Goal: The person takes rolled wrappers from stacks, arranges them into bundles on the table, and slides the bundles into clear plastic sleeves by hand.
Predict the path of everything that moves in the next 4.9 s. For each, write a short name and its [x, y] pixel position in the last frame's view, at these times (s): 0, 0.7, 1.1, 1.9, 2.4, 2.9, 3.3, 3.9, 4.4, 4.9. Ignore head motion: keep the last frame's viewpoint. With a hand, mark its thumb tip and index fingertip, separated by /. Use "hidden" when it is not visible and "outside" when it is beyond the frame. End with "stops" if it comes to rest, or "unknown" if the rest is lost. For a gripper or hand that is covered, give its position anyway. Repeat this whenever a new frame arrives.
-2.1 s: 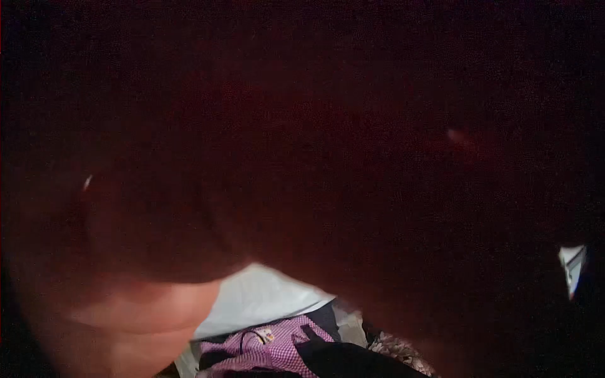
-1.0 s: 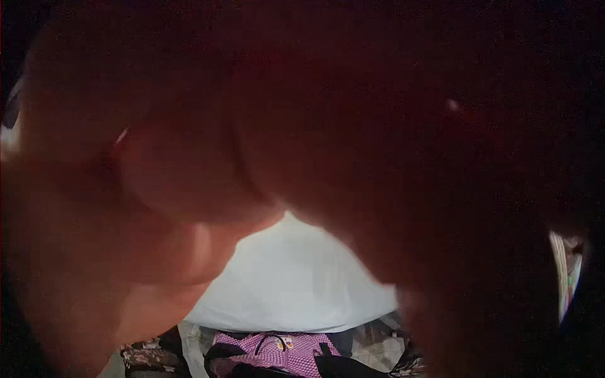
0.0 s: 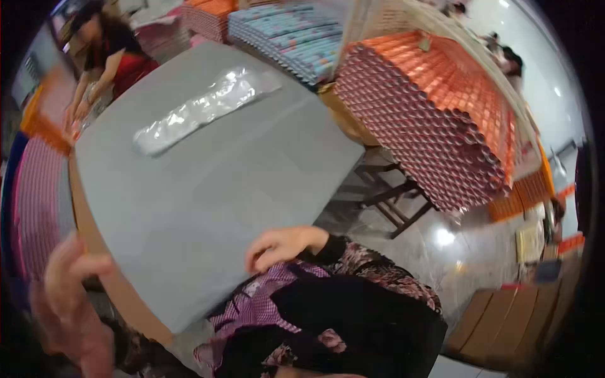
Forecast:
orange patterned wrapping paper roll: hidden hidden hidden [492, 114] [303, 120] [162, 210] [140, 236] [136, 237] [132, 246] [161, 240]
left hand: [152, 345]/[129, 284] [170, 266]/[162, 252] [173, 260]/[167, 245] [175, 262]/[171, 247] [214, 211]/[203, 191] [174, 209]/[171, 205] [172, 223]/[167, 225] [137, 233]/[134, 238] [124, 247]/[120, 250] [152, 258]/[141, 257]
right hand: [257, 269]/[251, 271] [344, 143]/[345, 136] [461, 109]/[465, 107] [494, 147]/[494, 140] [367, 201]/[353, 185] [261, 223]/[247, 231] [213, 216]/[189, 193] [210, 242]/[211, 233] [195, 234]/[189, 221] [193, 232]/[187, 217]

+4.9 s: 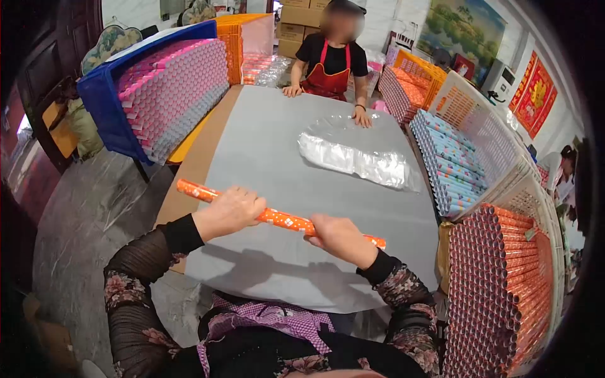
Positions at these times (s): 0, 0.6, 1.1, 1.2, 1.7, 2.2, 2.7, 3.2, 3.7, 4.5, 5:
orange patterned wrapping paper roll: [280, 219] [282, 227] [288, 228] [287, 226] [291, 227] [296, 225] [317, 216] [318, 214] [339, 225] [344, 234] [343, 240]
left hand: [256, 221]/[250, 211] [246, 227]/[240, 219] [243, 229]/[240, 223] [245, 226]/[240, 221] [243, 230]/[240, 218] [235, 226]/[232, 217] [241, 219]/[239, 211] [252, 227]/[243, 215] [269, 229]/[277, 214] [273, 220]/[284, 212] [274, 226]/[282, 213]
right hand: [308, 239]/[315, 226] [310, 239]/[318, 230] [308, 236]/[315, 226] [308, 235]/[317, 225] [310, 240]/[319, 228] [318, 233]/[327, 224] [329, 220]/[334, 212] [324, 220]/[328, 211] [332, 230]/[336, 224] [405, 187]/[405, 182] [443, 172]/[442, 163]

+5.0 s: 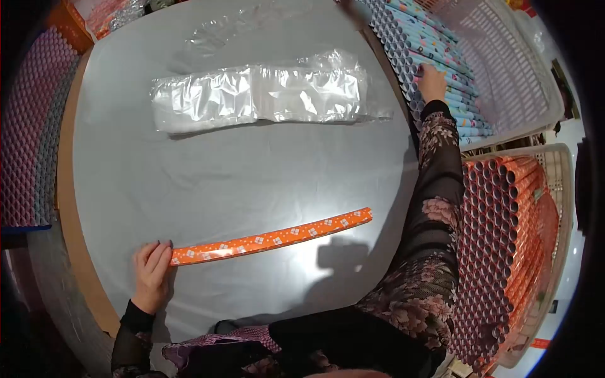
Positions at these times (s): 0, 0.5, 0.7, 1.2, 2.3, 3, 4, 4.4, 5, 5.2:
orange patterned wrapping paper roll: [272, 240] [272, 241] [272, 238] [266, 243] [240, 267] [223, 283] [228, 270] [219, 260] [226, 260] [233, 255]
light blue patterned wrapping paper roll: hidden hidden [449, 89] [451, 99] [233, 207] [213, 233] [213, 256] [214, 247] [218, 246] [225, 241]
left hand: [169, 265]/[167, 249] [168, 264]/[168, 249] [166, 264]/[168, 249] [168, 266]/[164, 249] [170, 270]/[168, 258] [167, 268]/[160, 262] [160, 262]/[153, 259] [135, 258]/[127, 247] [141, 252]/[136, 235] [143, 247]/[137, 230]
right hand: [424, 78]/[421, 64] [418, 82]/[419, 70] [418, 91]/[416, 72] [423, 104]/[409, 87] [162, 227]/[160, 219] [149, 228]/[146, 213] [163, 250]/[152, 228] [165, 252]/[150, 228] [167, 256]/[152, 231] [165, 261]/[153, 239]

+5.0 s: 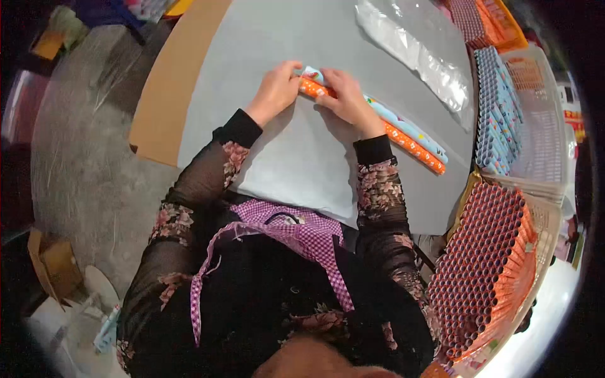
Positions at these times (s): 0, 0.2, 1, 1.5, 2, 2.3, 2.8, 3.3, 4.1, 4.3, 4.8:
orange patterned wrapping paper roll: [376, 124] [380, 125] [392, 134] [395, 137] [400, 142] [399, 140] [395, 141] [392, 141] [400, 151] [398, 144] [396, 143]
light blue patterned wrapping paper roll: [380, 111] [384, 112] [399, 120] [400, 125] [405, 127] [404, 127] [401, 128] [398, 129] [406, 139] [403, 132] [402, 130]
clear plastic sleeve: hidden hidden hidden hidden hidden hidden hidden hidden [425, 65] [432, 60] [329, 50]
left hand: [297, 78]/[299, 65] [299, 76]/[300, 63] [317, 99]/[323, 65] unknown
right hand: [318, 96]/[321, 71] [319, 96]/[323, 76] [328, 103]/[337, 79] [329, 104]/[338, 81] [329, 107]/[336, 82] [330, 108]/[337, 85] [341, 109]/[350, 87] [343, 113]/[350, 94] [343, 121]/[342, 111] [349, 113]/[355, 95] [343, 115]/[354, 92]

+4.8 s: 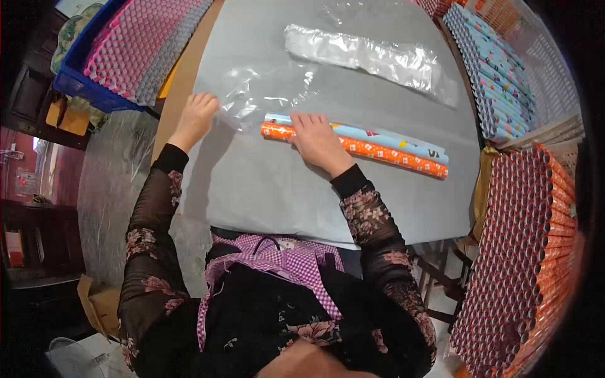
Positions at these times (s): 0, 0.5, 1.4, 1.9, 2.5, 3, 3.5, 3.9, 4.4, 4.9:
orange patterned wrapping paper roll: [357, 148] [354, 146] [352, 147] [357, 148] [351, 146] [351, 146] [352, 146] [359, 149] [358, 152] [346, 164]
light blue patterned wrapping paper roll: [358, 134] [355, 133] [353, 134] [358, 134] [354, 133] [352, 134] [354, 134] [360, 135] [358, 137] [344, 149]
clear plastic sleeve: [267, 90] [247, 90] [247, 87] [253, 87] [241, 84] [239, 81] [245, 85] [251, 84] [253, 79] [262, 74]
left hand: [212, 109]/[215, 106] [266, 71]/[259, 71] [278, 101]/[286, 100] [301, 124]/[295, 107] [270, 97]/[263, 98] [278, 106]/[270, 106] [280, 108]/[279, 110] [277, 98]/[274, 97] [281, 112]/[282, 98] [267, 153]/[264, 128]
right hand: [292, 141]/[294, 118] [291, 139]/[292, 115] [292, 140]/[291, 110] [297, 137]/[292, 118] [291, 139]/[291, 110] [292, 141]/[286, 107] [292, 140]/[290, 116] [293, 138]/[290, 118] [295, 140]/[290, 110] [286, 148]/[283, 125]

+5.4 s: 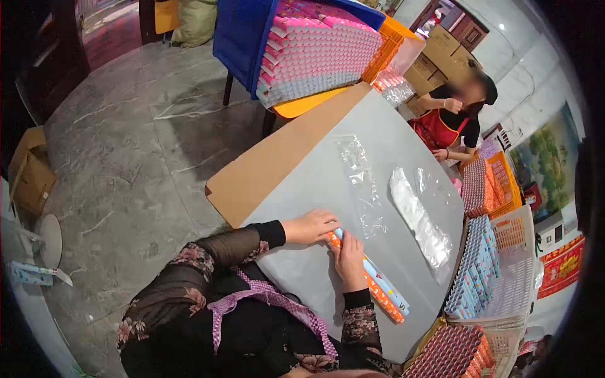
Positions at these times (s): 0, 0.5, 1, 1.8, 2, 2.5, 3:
orange patterned wrapping paper roll: [369, 283] [361, 274] [347, 253] [344, 251] [344, 252] [342, 250] [361, 268]
light blue patterned wrapping paper roll: [375, 274] [368, 265] [353, 244] [352, 244] [352, 243] [349, 241] [367, 259]
pink patterned wrapping paper roll: hidden hidden [327, 15] [325, 19] [330, 20] [323, 17] [358, 64]
right hand: [333, 247]/[345, 232] [365, 173]/[365, 156] [339, 24]/[348, 23] [347, 31]/[348, 36] [348, 31]/[351, 39] [337, 26]/[348, 28] [389, 98]/[385, 101]

